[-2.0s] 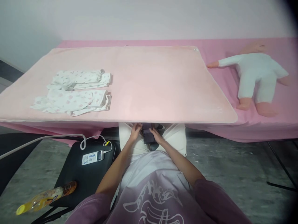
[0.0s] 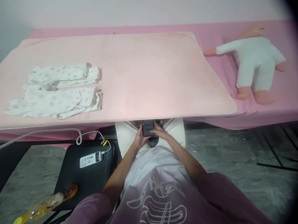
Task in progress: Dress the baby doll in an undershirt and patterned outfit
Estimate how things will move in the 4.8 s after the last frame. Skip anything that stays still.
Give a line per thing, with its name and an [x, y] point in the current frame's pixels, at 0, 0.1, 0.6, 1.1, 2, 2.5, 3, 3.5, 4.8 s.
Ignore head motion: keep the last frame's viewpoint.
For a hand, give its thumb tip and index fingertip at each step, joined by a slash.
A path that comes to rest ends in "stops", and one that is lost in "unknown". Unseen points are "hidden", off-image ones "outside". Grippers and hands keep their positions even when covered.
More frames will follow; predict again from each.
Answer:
left hand: [143, 124]/[146, 122] [142, 124]/[146, 122] [143, 125]/[146, 122] [144, 125]/[145, 121] [144, 127]/[145, 121] [147, 129]/[144, 120] [144, 125]/[145, 120] [143, 125]/[145, 121] [147, 128]/[144, 120]

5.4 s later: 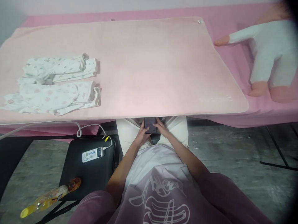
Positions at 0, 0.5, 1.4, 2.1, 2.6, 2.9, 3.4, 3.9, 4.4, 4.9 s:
left hand: [150, 127]/[146, 117] [144, 122]/[147, 117] [145, 123]/[146, 117] [148, 126]/[146, 117] [145, 123]/[147, 117] stops
right hand: [152, 124]/[150, 118] [151, 127]/[149, 116] [150, 128]/[149, 117] [150, 128]/[149, 117] [151, 127]/[149, 116] [151, 128]/[148, 117] [150, 127]/[149, 117] [149, 128]/[149, 118] [147, 132]/[149, 118] [150, 126]/[150, 119]

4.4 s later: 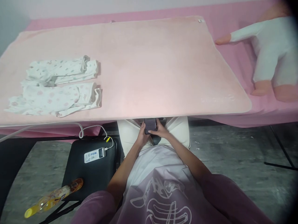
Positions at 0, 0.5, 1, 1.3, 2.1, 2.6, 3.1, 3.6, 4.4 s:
right hand: [148, 132]/[150, 118] [151, 127]/[151, 119] [152, 126]/[150, 118] [152, 126]/[150, 116] [150, 129]/[151, 118] [150, 129]/[150, 119] [151, 129]/[150, 117] [151, 129]/[150, 118] [150, 126]/[151, 120]

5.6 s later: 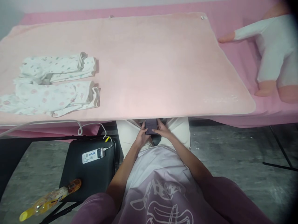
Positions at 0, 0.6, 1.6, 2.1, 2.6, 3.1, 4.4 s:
left hand: [148, 129]/[147, 118] [148, 124]/[147, 118] [146, 125]/[148, 118] [145, 123]/[149, 119] [149, 127]/[148, 118] [147, 126]/[148, 118] [147, 124]/[148, 118]

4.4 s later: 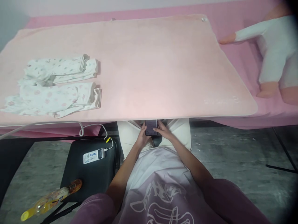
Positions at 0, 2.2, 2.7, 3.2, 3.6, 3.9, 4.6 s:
black smartphone: [151, 126] [145, 129] [129, 135] [128, 139] [127, 138] [126, 136] [123, 137]
left hand: [147, 125]/[148, 119] [141, 127]/[142, 121] [123, 137]/[128, 132] [122, 142]/[123, 138] [121, 140]/[122, 136] [120, 140]/[120, 137] [120, 144]/[122, 143]

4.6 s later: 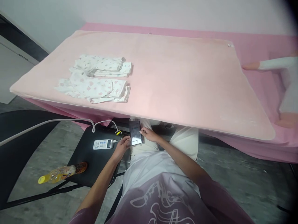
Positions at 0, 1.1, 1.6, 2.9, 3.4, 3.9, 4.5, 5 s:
black smartphone: [136, 133] [103, 163] [103, 161] [103, 161] [103, 161] [103, 161] [103, 161] hidden
white baby shirt with pink print: [99, 89] [99, 89] [99, 89] [247, 123] [207, 138] [186, 98] [185, 86] [185, 83]
left hand: [132, 138]/[132, 138] [108, 168]/[105, 170] [138, 105]/[141, 99] [295, 162]/[283, 140] [217, 124]/[199, 121] [158, 74]/[151, 75] [159, 57]/[156, 56] [181, 71]/[181, 65]
right hand: [138, 132]/[141, 134] [179, 138]/[177, 140] [182, 143]/[179, 145] [197, 136]/[199, 126] [242, 129]/[235, 130] unknown

